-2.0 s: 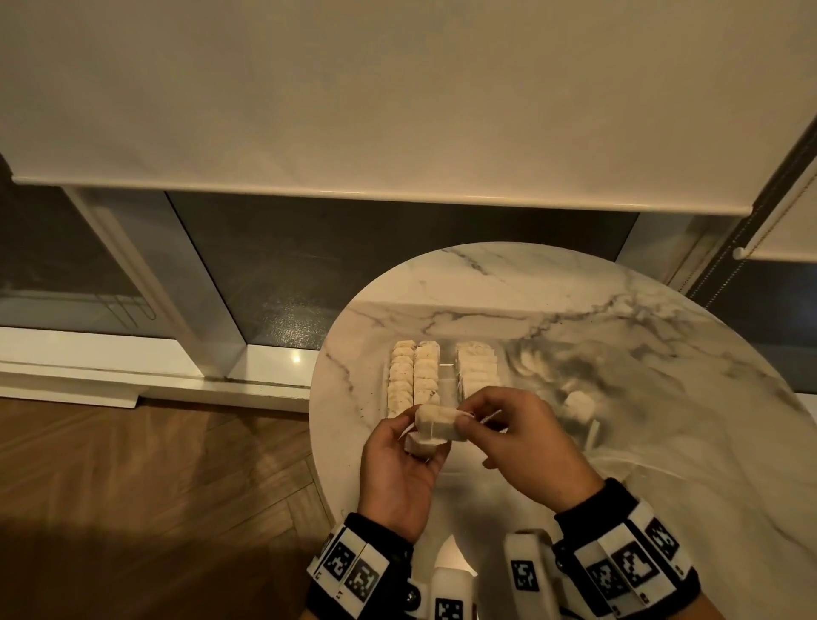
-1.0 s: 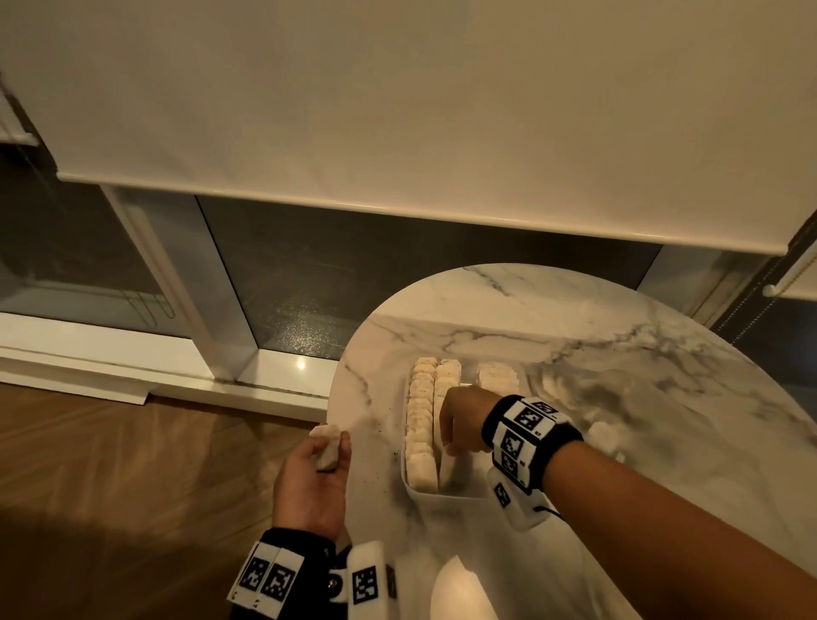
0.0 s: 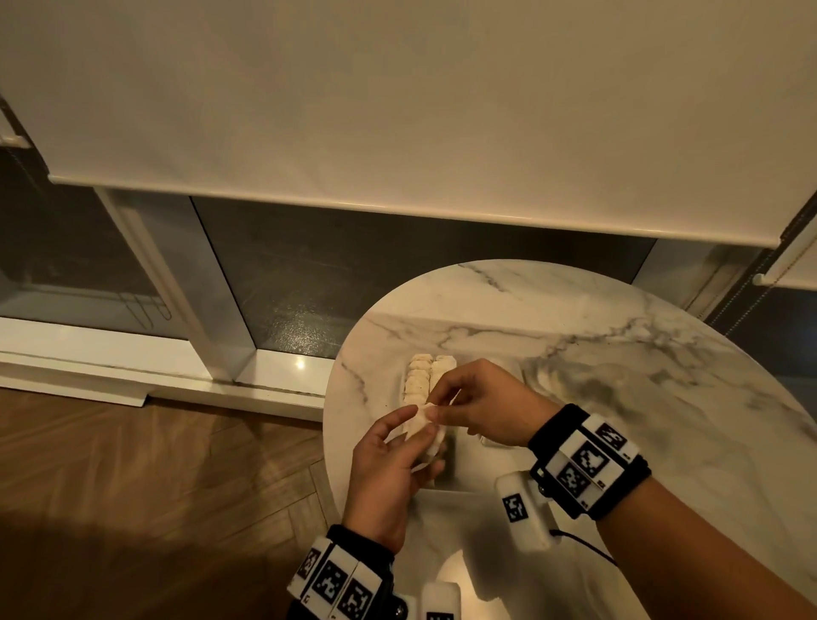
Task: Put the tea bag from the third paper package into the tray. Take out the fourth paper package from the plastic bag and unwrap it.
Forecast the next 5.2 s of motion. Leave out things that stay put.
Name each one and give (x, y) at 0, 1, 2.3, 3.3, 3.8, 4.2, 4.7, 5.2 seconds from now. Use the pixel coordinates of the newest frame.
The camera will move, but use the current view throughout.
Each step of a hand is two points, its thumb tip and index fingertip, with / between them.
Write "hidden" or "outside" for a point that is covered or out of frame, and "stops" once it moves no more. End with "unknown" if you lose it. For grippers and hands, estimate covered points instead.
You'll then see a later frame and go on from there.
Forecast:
clear plastic bag: (619, 412) (619, 412) (619, 412) (690, 496) (697, 470) (696, 480) (691, 472) (684, 463)
white tea bag: (424, 431) (443, 463) (449, 466) stops
left hand: (430, 426)/(416, 406) (359, 438)/(384, 437) (362, 430)/(377, 423) (587, 519)/(620, 491) (599, 540)/(658, 494) (595, 583)/(642, 503) (612, 581)/(657, 491) (604, 567)/(634, 480)
right hand: (425, 410)/(432, 413) (447, 449)/(438, 446) (474, 387)/(484, 400) (632, 588)/(624, 515) (602, 611)/(606, 475) (606, 566)/(605, 500) (584, 569)/(600, 535) (604, 460)/(622, 474)

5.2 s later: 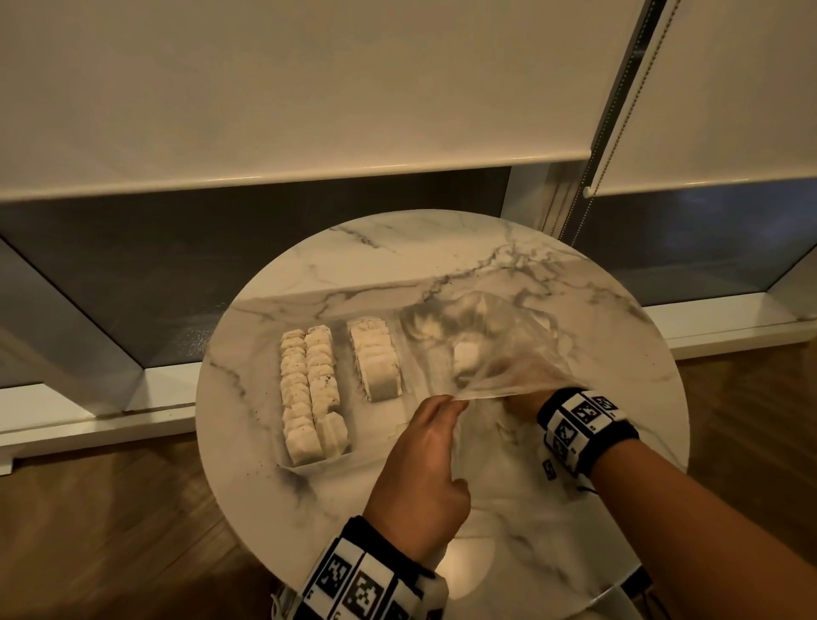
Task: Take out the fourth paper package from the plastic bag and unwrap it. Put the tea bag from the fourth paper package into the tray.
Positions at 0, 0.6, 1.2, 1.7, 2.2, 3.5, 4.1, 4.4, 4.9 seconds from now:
clear plastic bag: (495, 371) (495, 371) (483, 368) (480, 376) (408, 340) stops
bunch of white tea bags: hidden hidden hidden (499, 405) (477, 333) (339, 441) (325, 431) (297, 430) (254, 435)
white tea bag: hidden hidden hidden hidden hidden hidden (361, 387) (367, 358) (352, 336)
left hand: (464, 479)/(478, 396) (466, 473)/(470, 388) (467, 463)/(458, 380) (443, 408)/(460, 393) (385, 391)/(419, 395) (330, 398)/(366, 393) (316, 397)/(352, 381) (281, 396)/(312, 374) (239, 401)/(268, 386)
right hand: (470, 384)/(487, 391) (460, 380)/(475, 381) (471, 383)/(471, 391) (489, 426)/(486, 417) (492, 367)/(460, 337) (341, 479)/(339, 442) (357, 383)/(361, 355) (357, 344)/(347, 331) (343, 320)/(334, 308)

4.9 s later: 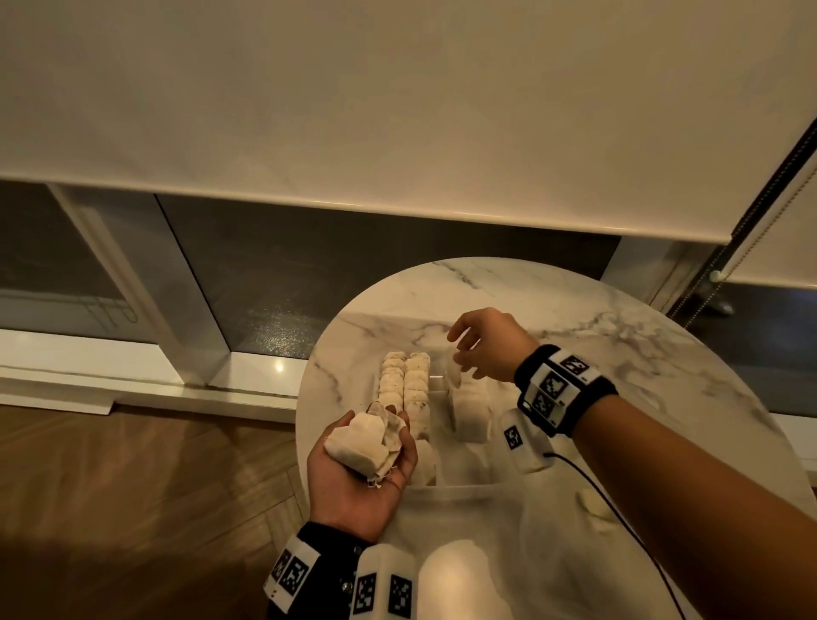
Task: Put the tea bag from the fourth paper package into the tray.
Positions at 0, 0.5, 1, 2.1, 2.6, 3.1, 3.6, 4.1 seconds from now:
bunch of white tea bags: (366, 444) (350, 440) (343, 440) (364, 441) (375, 450) (370, 449) (347, 454) (347, 453)
white tea bag: (454, 371) (438, 375) (438, 373) hidden (435, 370) stops
white tea bag: hidden hidden hidden hidden (365, 432) (405, 410) (428, 461) (425, 461)
left hand: (360, 408)/(386, 401) (340, 407)/(364, 401) (332, 409)/(356, 400) (358, 403)/(384, 396) (373, 414)/(396, 405) (363, 413)/(384, 404) (339, 420)/(357, 412) (340, 421)/(357, 413)
right hand: (455, 355)/(449, 342) (442, 359)/(439, 359) (445, 353)/(444, 354) (384, 396)/(381, 393) (355, 429)/(356, 425) (408, 389)/(412, 392) (427, 444)/(427, 442) (425, 452)/(436, 440)

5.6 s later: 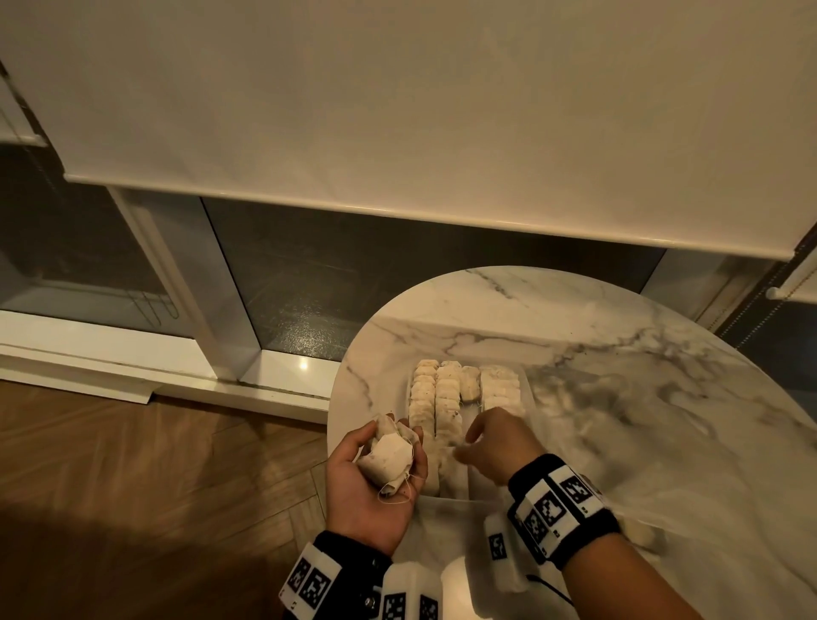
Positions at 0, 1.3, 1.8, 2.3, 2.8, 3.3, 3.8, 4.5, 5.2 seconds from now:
bunch of white tea bags: (388, 458) (422, 461) (413, 464) (408, 465) (407, 465) (409, 466) (411, 460) (458, 472) (444, 475)
white tea bag: hidden (429, 474) (480, 387) (479, 396) (474, 394) (472, 399) (473, 392) (473, 392) hidden
white tea bag: hidden hidden hidden hidden hidden hidden hidden (464, 446) (462, 419)
left hand: (383, 423)/(398, 414) (428, 426)/(445, 413) (416, 431)/(435, 426) (407, 436)/(428, 428) (405, 433)/(426, 426) (409, 433)/(430, 426) (407, 428)/(433, 422) (464, 435)/(479, 420) (446, 435)/(465, 424)
right hand: (454, 452)/(466, 445) (446, 468)/(454, 468) (497, 371)/(488, 364) (482, 386)/(477, 382) (481, 384)/(480, 373) (477, 387)/(476, 393) (488, 360)/(471, 356) (457, 438)/(479, 441) (483, 408)/(480, 415)

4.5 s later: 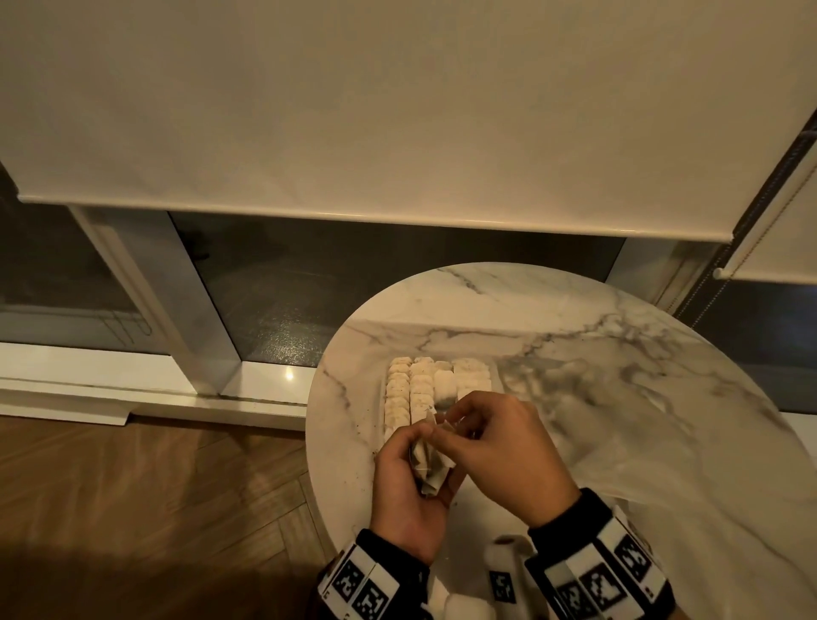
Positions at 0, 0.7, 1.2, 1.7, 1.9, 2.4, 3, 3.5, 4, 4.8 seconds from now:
bunch of white tea bags: (428, 460) (416, 465) (396, 460) (390, 455) (388, 458) (388, 463) (394, 453) (416, 462) (404, 472) (397, 475)
white tea bag: (431, 435) (427, 409) (447, 389) (445, 398) (444, 393) (447, 409) (447, 401) (447, 392) hidden hidden
white tea bag: hidden hidden hidden hidden hidden hidden hidden (425, 443) (421, 423) (445, 413)
left hand: (432, 425)/(446, 409) (415, 426)/(434, 415) (397, 430)/(412, 423) (392, 424)/(407, 418) (391, 428)/(405, 422) (393, 431)/(407, 424) (394, 422)/(415, 416) (420, 424)/(434, 410) (409, 430)/(423, 426) (400, 443)/(403, 431)
right hand: (422, 427)/(444, 429) (445, 397)/(443, 404) (455, 372)/(447, 369) (449, 384)/(447, 387) (454, 387)/(455, 385) (439, 399)/(429, 397) (440, 368)/(423, 362) (424, 445)/(439, 462) (436, 407)/(435, 411) (452, 401)/(450, 402)

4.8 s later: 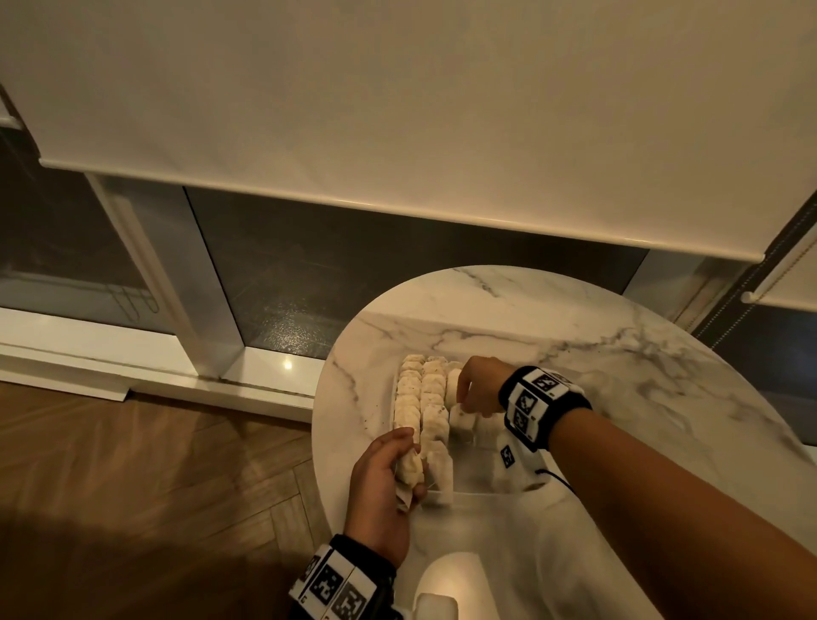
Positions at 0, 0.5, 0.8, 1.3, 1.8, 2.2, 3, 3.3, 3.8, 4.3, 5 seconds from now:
bunch of white tea bags: (407, 476) (404, 474) (402, 474) (399, 470) (411, 474) (430, 483) (431, 484) (421, 478) (405, 469) (390, 461) (393, 457)
white tea bag: hidden hidden hidden hidden hidden (452, 441) (472, 424) (470, 428) (477, 443) (489, 427) (462, 425)
left hand: (413, 442)/(416, 430) (411, 437)/(415, 430) (411, 436)/(414, 430) (408, 432)/(412, 428) (409, 448)/(426, 427) (449, 440)/(454, 425) (454, 435)/(448, 426) (457, 420)/(460, 408) (461, 432)/(464, 428) (382, 422)/(398, 426) (399, 450)/(400, 426)
right hand: (466, 404)/(463, 405) (458, 399)/(456, 397) (464, 374)/(458, 379) (465, 387)/(453, 390) (452, 447)/(448, 453) (466, 447)/(468, 456) (491, 424)/(488, 425) (477, 426)/(478, 410) (486, 425)/(480, 421) (491, 407)/(493, 410) (467, 415)/(467, 412)

